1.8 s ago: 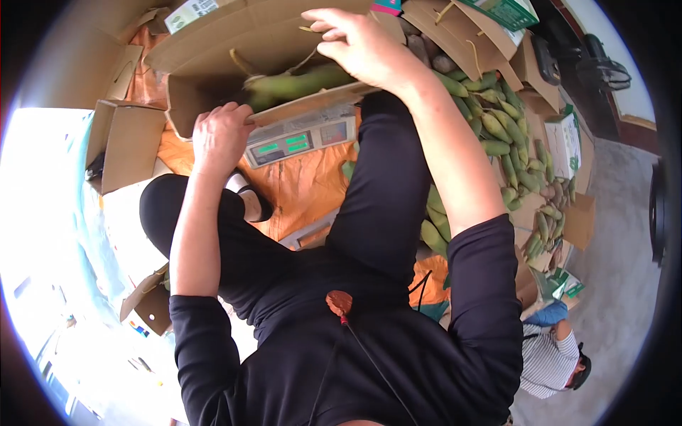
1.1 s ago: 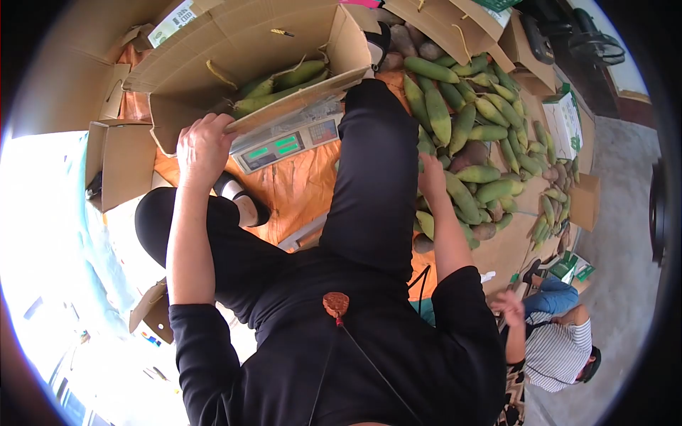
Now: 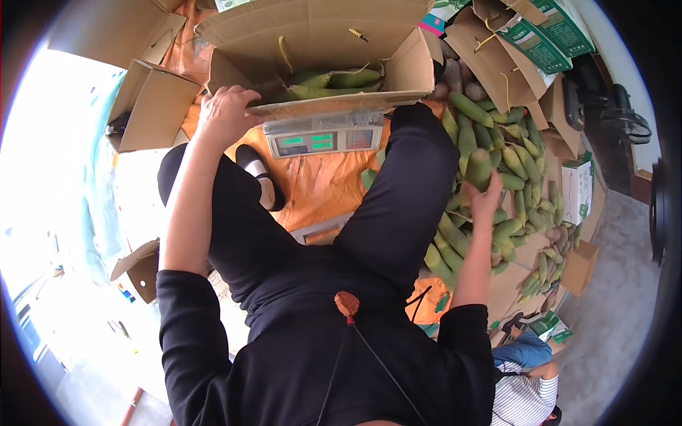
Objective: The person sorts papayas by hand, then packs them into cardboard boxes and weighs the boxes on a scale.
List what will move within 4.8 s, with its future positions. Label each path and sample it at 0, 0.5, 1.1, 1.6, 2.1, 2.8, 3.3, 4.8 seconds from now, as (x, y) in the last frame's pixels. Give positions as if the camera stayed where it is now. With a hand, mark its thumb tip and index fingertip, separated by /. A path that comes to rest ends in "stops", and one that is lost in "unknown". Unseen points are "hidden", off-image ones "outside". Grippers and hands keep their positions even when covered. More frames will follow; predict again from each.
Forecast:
short plump green papaya: (480, 169) (335, 36) (258, 82) stops
long green papaya: hidden hidden hidden hidden hidden hidden (526, 108) (336, 65)
left hand: (257, 120)/(255, 98) (256, 120)/(254, 99) (261, 119)/(255, 100) (266, 118)/(257, 98) (262, 117)/(259, 95) (172, 171)/(173, 163) (221, 184)/(221, 175) (217, 196)/(219, 189)
right hand: (468, 183)/(491, 168) (356, 57)/(355, 11) (415, 59)/(424, 39) (446, 168)/(445, 161) (405, 202)/(403, 199) (439, 222)/(447, 212) (542, 122)/(554, 102) (458, 156)/(459, 142)

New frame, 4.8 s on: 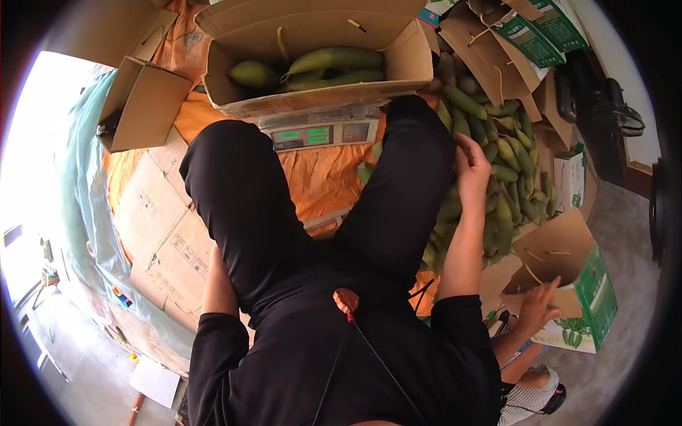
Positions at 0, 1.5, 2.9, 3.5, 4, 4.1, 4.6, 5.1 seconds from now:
long curved yellow-green papaya: hidden hidden (532, 91) (325, 75) stops
right hand: (458, 147)/(458, 134) (415, 200)/(414, 198) (536, 100)/(561, 81) (375, 39)/(389, 18) (415, 56)/(431, 36) (415, 58)/(431, 37) (415, 63)/(430, 56) (417, 59)/(427, 61)

